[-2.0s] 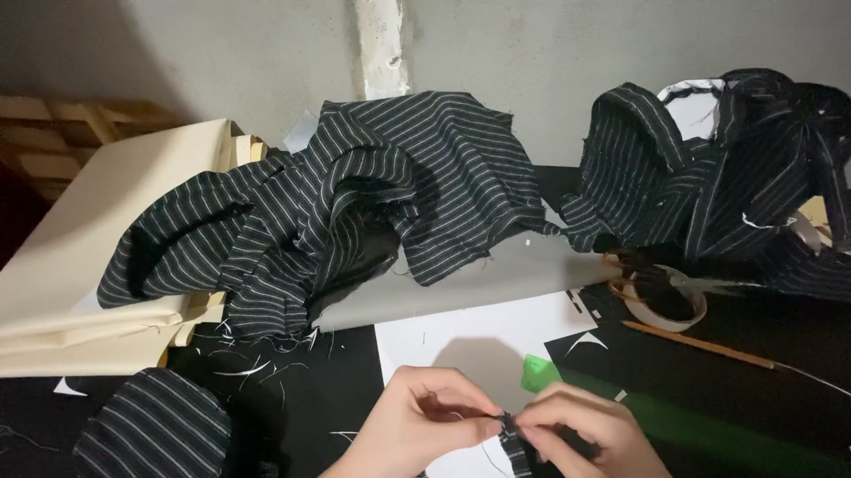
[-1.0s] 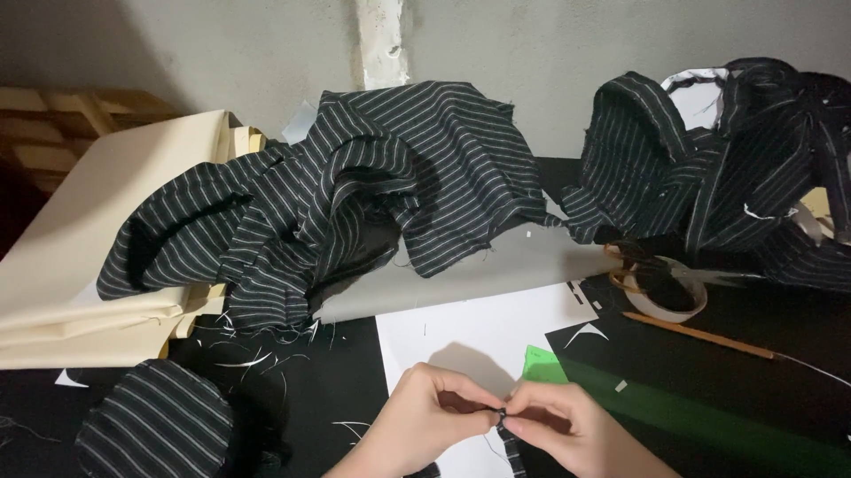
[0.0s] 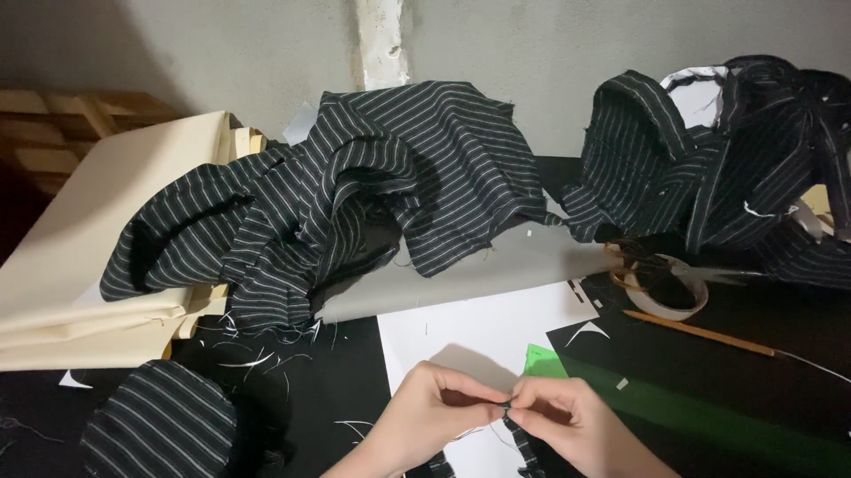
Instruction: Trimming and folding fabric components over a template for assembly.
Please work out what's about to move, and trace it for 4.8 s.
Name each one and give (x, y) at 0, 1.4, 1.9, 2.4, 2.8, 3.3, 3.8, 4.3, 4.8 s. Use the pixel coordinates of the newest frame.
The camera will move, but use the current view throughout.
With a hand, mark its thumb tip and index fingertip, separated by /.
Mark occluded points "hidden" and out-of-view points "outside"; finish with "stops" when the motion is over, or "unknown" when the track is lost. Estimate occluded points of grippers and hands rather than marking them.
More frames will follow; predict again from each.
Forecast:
small pinstriped fabric piece with white backing: (484, 445) (495, 448) (452, 408) (449, 343) (470, 361) (488, 423) (496, 420) stops
sewing needle with dark thread: (508, 405) (509, 383) (798, 311) (836, 331) (719, 283) (522, 398) (533, 394) (531, 399) (522, 399)
left hand: (505, 410)/(513, 400) (510, 423)/(507, 398) (461, 361)/(448, 346) (448, 356)/(436, 367) (463, 379)/(447, 390) (507, 402)/(492, 380) (511, 392)/(506, 389) (507, 397)/(504, 393) (510, 406)/(507, 398)
right hand: (508, 413)/(526, 434) (523, 406)/(514, 419) (804, 302)/(778, 325) outside (747, 293)/(736, 282) (528, 410)/(556, 433) (527, 408)/(549, 438) (537, 415)/(565, 434) (531, 412)/(552, 444)

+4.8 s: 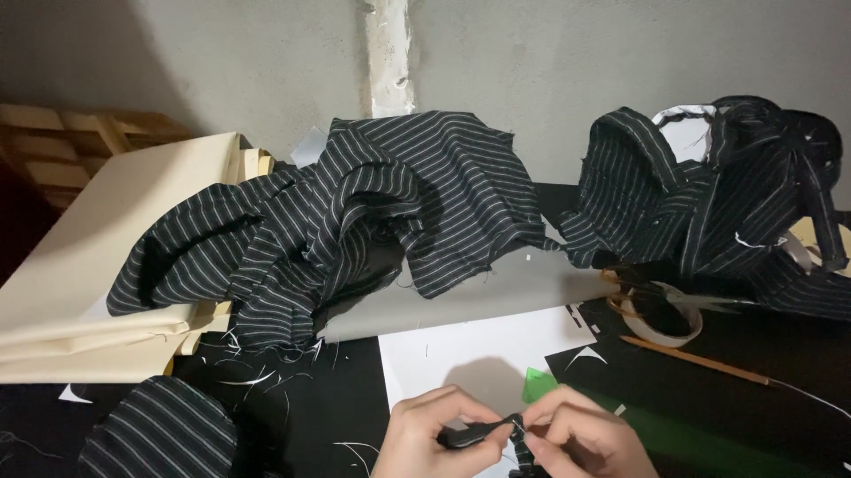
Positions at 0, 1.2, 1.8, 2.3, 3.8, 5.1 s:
small pinstriped fabric piece with white backing: (495, 445) (476, 414) (471, 409) (463, 407) (479, 458) (469, 437)
sewing needle with dark thread: (520, 426) (504, 438) (505, 438) (505, 437) (622, 351) (515, 439)
left hand: (508, 432)/(505, 424) (494, 448)/(478, 459) (493, 449)/(485, 455) (494, 460)/(487, 465) (505, 427)/(497, 424) (487, 399)/(485, 399)
right hand: (528, 439)/(550, 472) (503, 444)/(494, 449) (506, 437)/(494, 447) (504, 446)/(500, 459) (640, 349)/(612, 356) (518, 442)/(522, 451)

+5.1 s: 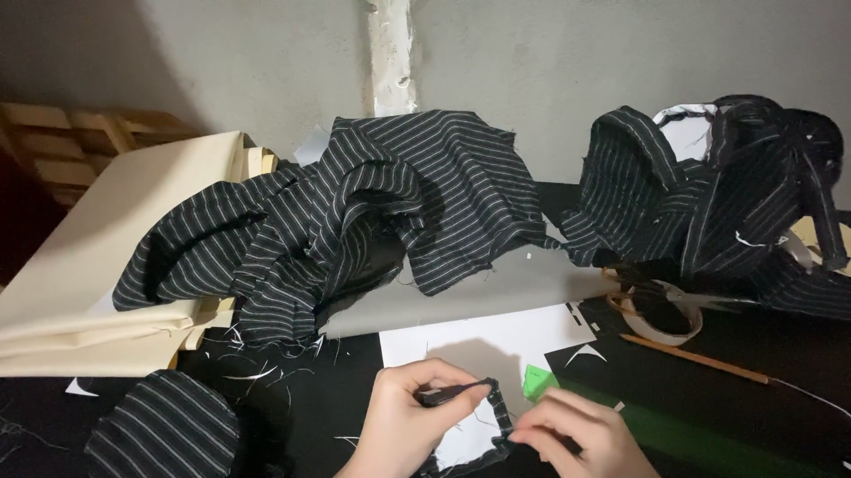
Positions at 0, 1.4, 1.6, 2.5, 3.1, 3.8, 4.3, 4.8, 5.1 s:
small pinstriped fabric piece with white backing: (467, 429) (459, 445) (460, 445) (469, 418) (449, 397) (464, 406) (458, 400) (439, 423) (449, 449)
sewing needle with dark thread: (513, 432) (789, 305) (801, 306) (503, 414) (539, 413) (507, 421) (514, 420) (771, 302) (790, 312)
left hand: (485, 391)/(483, 391) (486, 405)/(482, 403) (485, 403)/(483, 402) (482, 376)/(472, 386) (446, 341)/(447, 351) (461, 362)/(458, 367) (455, 357)/(452, 363) (455, 368)/(443, 382) (479, 418)/(471, 417)
right hand: (516, 435)/(520, 444) (793, 310)/(768, 315) (803, 306)/(776, 317) (496, 416)/(493, 426) (543, 456)/(548, 470) (504, 446)/(495, 444) outside (776, 305)/(765, 335) (804, 309)/(780, 318)

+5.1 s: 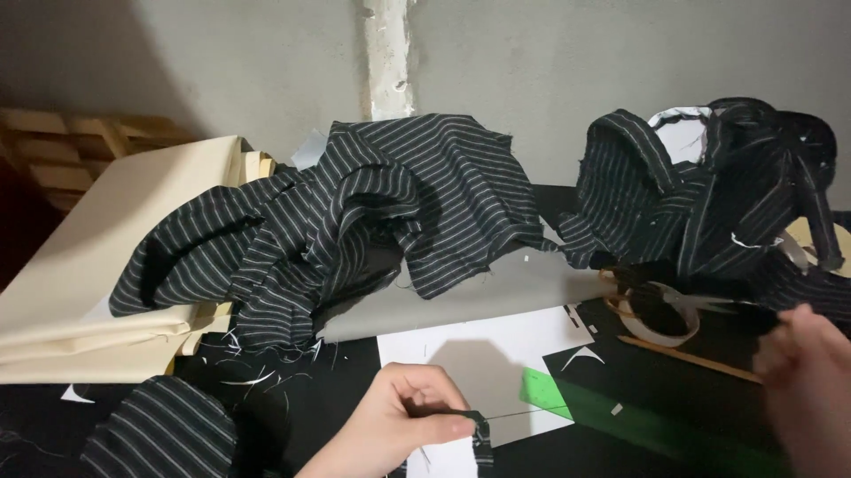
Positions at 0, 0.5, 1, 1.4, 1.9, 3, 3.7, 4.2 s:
small pinstriped fabric piece with white backing: (445, 455) (462, 446) (476, 447) (498, 453) (505, 460) (484, 473) (469, 468) (466, 470)
sewing needle with dark thread: (785, 313) (578, 390) (517, 431) (531, 455) (532, 458) (506, 448) (501, 441) (498, 438)
left hand: (475, 423)/(468, 423) (491, 419)/(488, 408) (501, 428)/(494, 419) (493, 456)/(499, 455) (510, 456)/(504, 440) (502, 464)/(507, 442) (496, 451)/(499, 433) (494, 449)/(497, 433)
right hand: (799, 310)/(775, 320) (586, 390)/(571, 394) (529, 437)/(556, 465) (552, 459)/(578, 476) (542, 463)/outside (510, 459)/outside (505, 450)/(498, 464) (498, 442)/(512, 464)

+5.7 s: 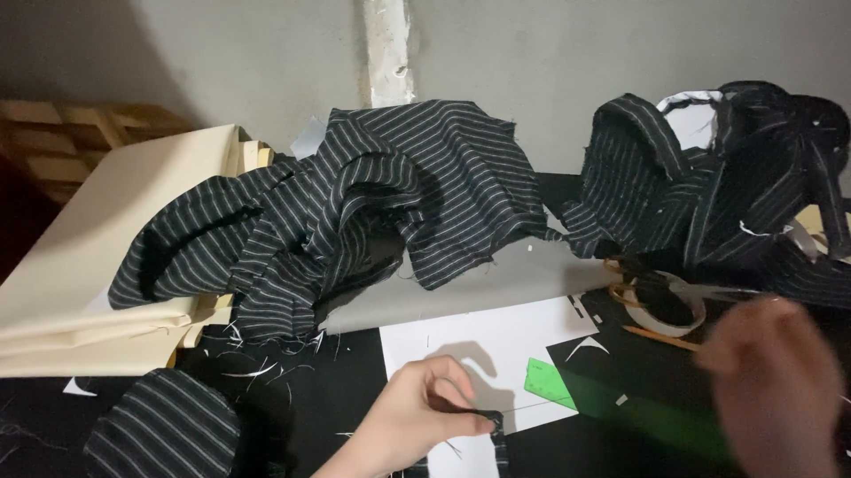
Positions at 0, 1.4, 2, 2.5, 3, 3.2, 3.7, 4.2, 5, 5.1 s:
small pinstriped fabric piece with white backing: (461, 453) (494, 435) (495, 441) (511, 433) (511, 429) (504, 424) (517, 432) (521, 441) (509, 435) (507, 437)
sewing needle with dark thread: (758, 303) (539, 407) (527, 419) (529, 411) (520, 403) (514, 400) (530, 420) (584, 384) (685, 314) (606, 337)
left hand: (492, 427)/(469, 405) (490, 379)/(509, 385) (505, 417)/(499, 420) (504, 415)/(502, 422) (501, 412)/(498, 420) (503, 407)/(499, 398) (517, 427)/(517, 431) (524, 433)/(523, 425) (516, 417)/(522, 411) (514, 420)/(521, 414)
right hand: (749, 314)/(745, 323) (535, 419)/(540, 439) (528, 426)/(548, 457) (521, 413)/(533, 449) (525, 409)/(513, 421) (538, 425)/(514, 412) (532, 432)/(522, 408) (603, 379)/(581, 372) (705, 319)/(688, 320) (627, 361)/(605, 347)

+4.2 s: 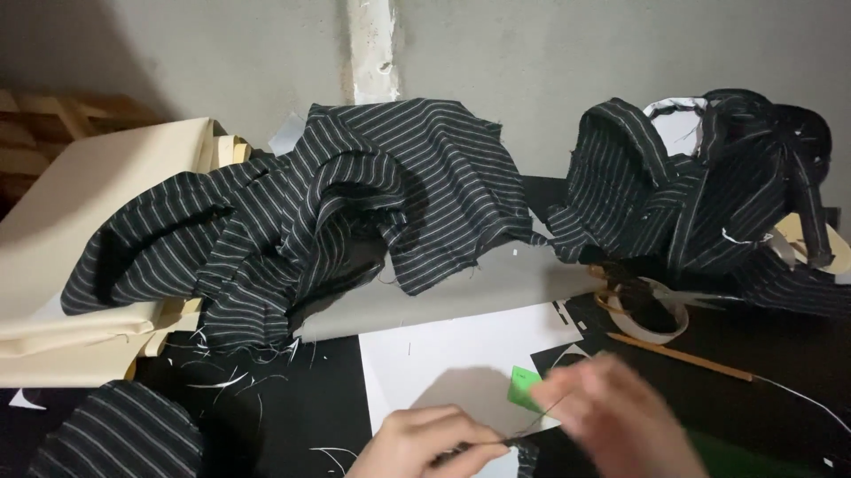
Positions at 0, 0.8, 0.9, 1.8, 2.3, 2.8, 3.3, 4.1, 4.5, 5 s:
small pinstriped fabric piece with white backing: (499, 462) (486, 456) (484, 457) (474, 454) (468, 461) (468, 458) (468, 460) (464, 457) (464, 452) (474, 454)
sewing needle with dark thread: (565, 396) (667, 323) (587, 347) (499, 426) (497, 428) (494, 423) (493, 399) (748, 308) (538, 417) (507, 434)
left hand: (502, 453)/(501, 444) (494, 436)/(501, 429) (492, 440)/(499, 432) (492, 441)/(496, 428) (491, 444)/(497, 432) (487, 442)/(498, 431) (488, 439)/(482, 429) (480, 438)/(463, 420) (481, 435)/(458, 415) (490, 441)/(476, 412)
right hand: (584, 391)/(562, 383) (686, 329)/(669, 329) (609, 372)/(586, 356) (507, 435)/(488, 447) (504, 429)/(501, 453) (496, 432)/(509, 456) (494, 436)/(481, 408) (756, 313)/(741, 315) (544, 422)/(534, 428) (511, 443)/(538, 468)

